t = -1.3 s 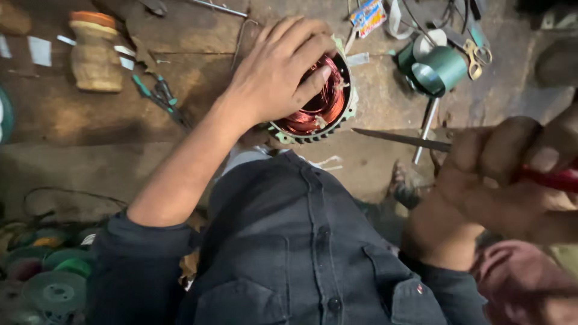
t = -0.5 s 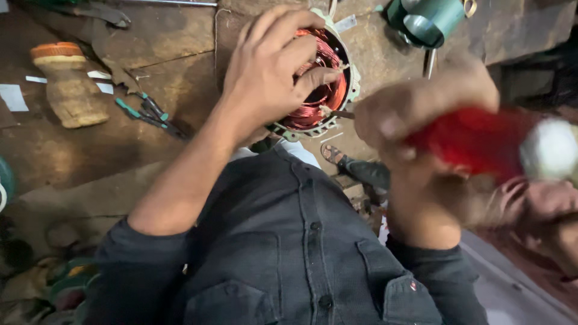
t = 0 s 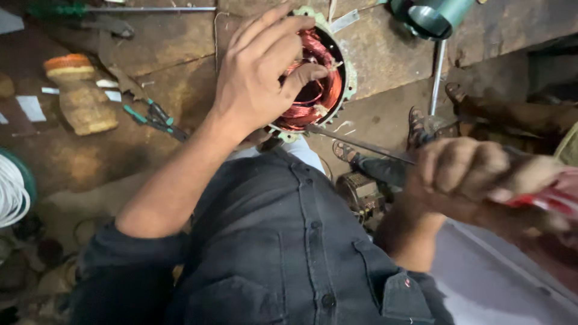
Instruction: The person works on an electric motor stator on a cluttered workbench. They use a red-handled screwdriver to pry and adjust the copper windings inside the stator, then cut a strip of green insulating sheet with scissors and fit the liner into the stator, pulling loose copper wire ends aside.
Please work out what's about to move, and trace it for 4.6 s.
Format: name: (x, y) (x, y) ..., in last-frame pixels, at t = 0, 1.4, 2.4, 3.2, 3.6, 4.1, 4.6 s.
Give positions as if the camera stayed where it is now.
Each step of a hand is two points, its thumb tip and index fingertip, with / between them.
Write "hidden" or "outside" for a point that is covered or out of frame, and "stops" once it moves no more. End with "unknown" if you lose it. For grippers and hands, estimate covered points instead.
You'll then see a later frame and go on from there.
green finned motor stator with copper windings: (300, 77) (312, 78) (310, 79) (302, 74) (297, 76) (290, 74) (289, 76)
red-handled screwdriver: (470, 181) (460, 191) (468, 160) (479, 125) (479, 78) (492, 86) (465, 142)
left hand: (324, 71)/(289, 63) (332, 62)/(305, 40) (328, 64)/(293, 56) (316, 58)/(280, 53) (314, 54)/(280, 40) (296, 38)/(265, 6) (273, 34)/(247, 17)
right hand: (535, 233)/(483, 204) (485, 219)/(468, 198) (499, 184)/(476, 172) (520, 145)/(495, 134) (473, 104)/(460, 78) (527, 114)/(464, 85) (485, 175)/(461, 145)

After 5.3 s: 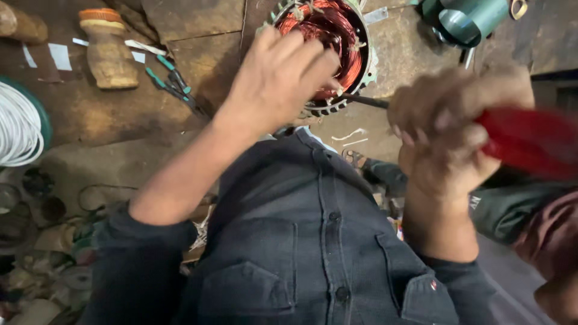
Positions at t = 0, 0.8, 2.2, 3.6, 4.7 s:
red-handled screwdriver: (461, 125) (457, 140) (394, 204) (401, 201) (339, 59)
left hand: (327, 83)/(328, 66) (335, 64)/(321, 52) (314, 106)/(308, 78) (293, 80)/(317, 78) (297, 76)/(311, 76)
right hand: (472, 151)/(457, 131) (512, 165)/(477, 158) (421, 254)/(405, 232) (411, 227)/(404, 198) (336, 17)/(332, 53)

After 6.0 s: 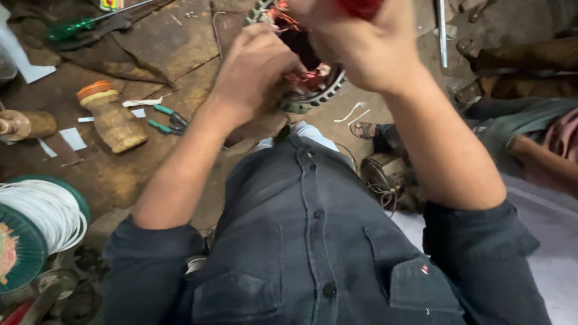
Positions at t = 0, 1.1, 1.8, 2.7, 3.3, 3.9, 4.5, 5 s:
green finned motor stator with copper windings: (296, 52) (289, 50) (288, 48) (279, 60) (296, 61) (286, 60) (292, 52) (292, 58)
red-handled screwdriver: (348, 14) outside outside outside outside (377, 1) outside outside
left hand: (289, 78)/(295, 69) (287, 89)/(291, 73) (349, 85)/(308, 67) (332, 83)/(293, 90) (297, 117)/(249, 68) (255, 39)/(235, 40) (269, 73)/(228, 49) (299, 53)/(255, 33)
right hand: (314, 9)/(331, 33) (292, 8)/(325, 14) outside/(466, 1) outside/(408, 10) outside outside/(352, 3) outside outside

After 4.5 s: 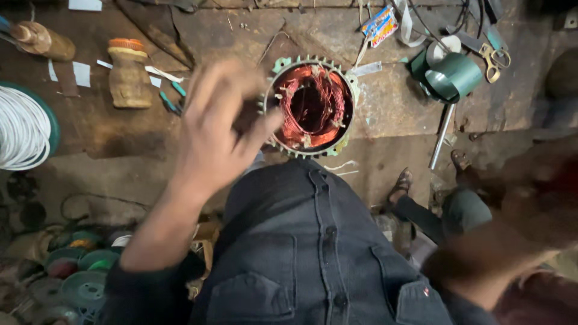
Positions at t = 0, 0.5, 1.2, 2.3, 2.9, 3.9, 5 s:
red-handled screwdriver: (416, 91) (443, 83) (427, 76) outside outside (390, 58) (401, 88)
left hand: (284, 114)/(261, 79) (317, 106)/(289, 73) (311, 108)/(289, 81) (303, 100)/(298, 78) (302, 108)/(292, 87) (307, 111)/(286, 83) (310, 116)/(286, 82)
right hand: (556, 198)/(557, 153) (478, 121)/(473, 79) (436, 76)/(420, 63) outside outside (386, 83)/(390, 74) (439, 98)/(426, 101)

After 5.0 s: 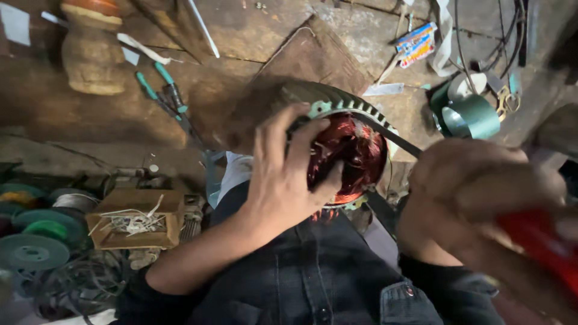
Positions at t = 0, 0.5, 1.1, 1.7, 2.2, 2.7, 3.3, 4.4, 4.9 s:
red-handled screwdriver: (470, 194) (468, 153) (451, 123) (436, 96) (392, 235) (448, 188) (499, 117) (394, 50) (394, 50)
left hand: (335, 163)/(318, 123) (328, 158)/(336, 117) (340, 149)/(352, 123) (338, 147)/(350, 123) (329, 149)/(343, 127) (336, 130)/(333, 106) (373, 134)/(407, 124) (314, 152)/(328, 130) (396, 169)/(410, 160)
right hand: (523, 241)/(495, 223) outside/(517, 155) unknown

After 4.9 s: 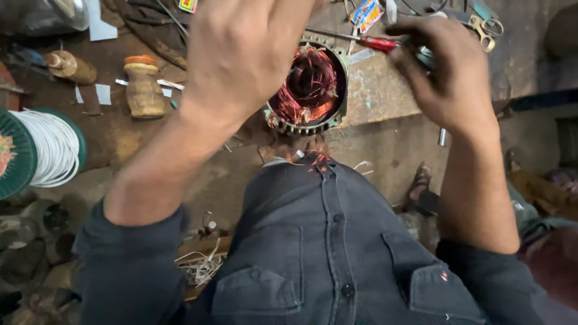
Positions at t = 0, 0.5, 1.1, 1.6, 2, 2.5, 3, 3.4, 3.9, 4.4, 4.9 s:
bundle of loose copper wire strands: hidden hidden (257, 52) (294, 53) (256, 42) (282, 33) outside outside hidden hidden hidden
small tangle of copper wire scraps: (316, 161) (316, 161) (316, 161) (316, 161) (316, 161) (316, 161) (316, 161) (316, 161) (319, 170) (404, 192) hidden
left hand: (288, 25)/(292, 15) (296, 68)/(289, 23) (262, 44)/(274, 26) (305, 48)/(302, 18) (270, 53)/(273, 53) (316, 46)/outside outside outside (297, 143)/(300, 116) (233, 190)/(221, 190) (280, 100)/(276, 90)
right hand: (396, 72)/(401, 39) (494, 27)/outside (323, 83)/(324, 46) (311, 102)/(314, 90) (535, 24)/(496, 49) (356, 74)/(351, 64) (355, 80)/outside (492, 69)/(469, 72) (335, 155)/(341, 126) (365, 203)/(372, 195) (376, 97)/(365, 106)

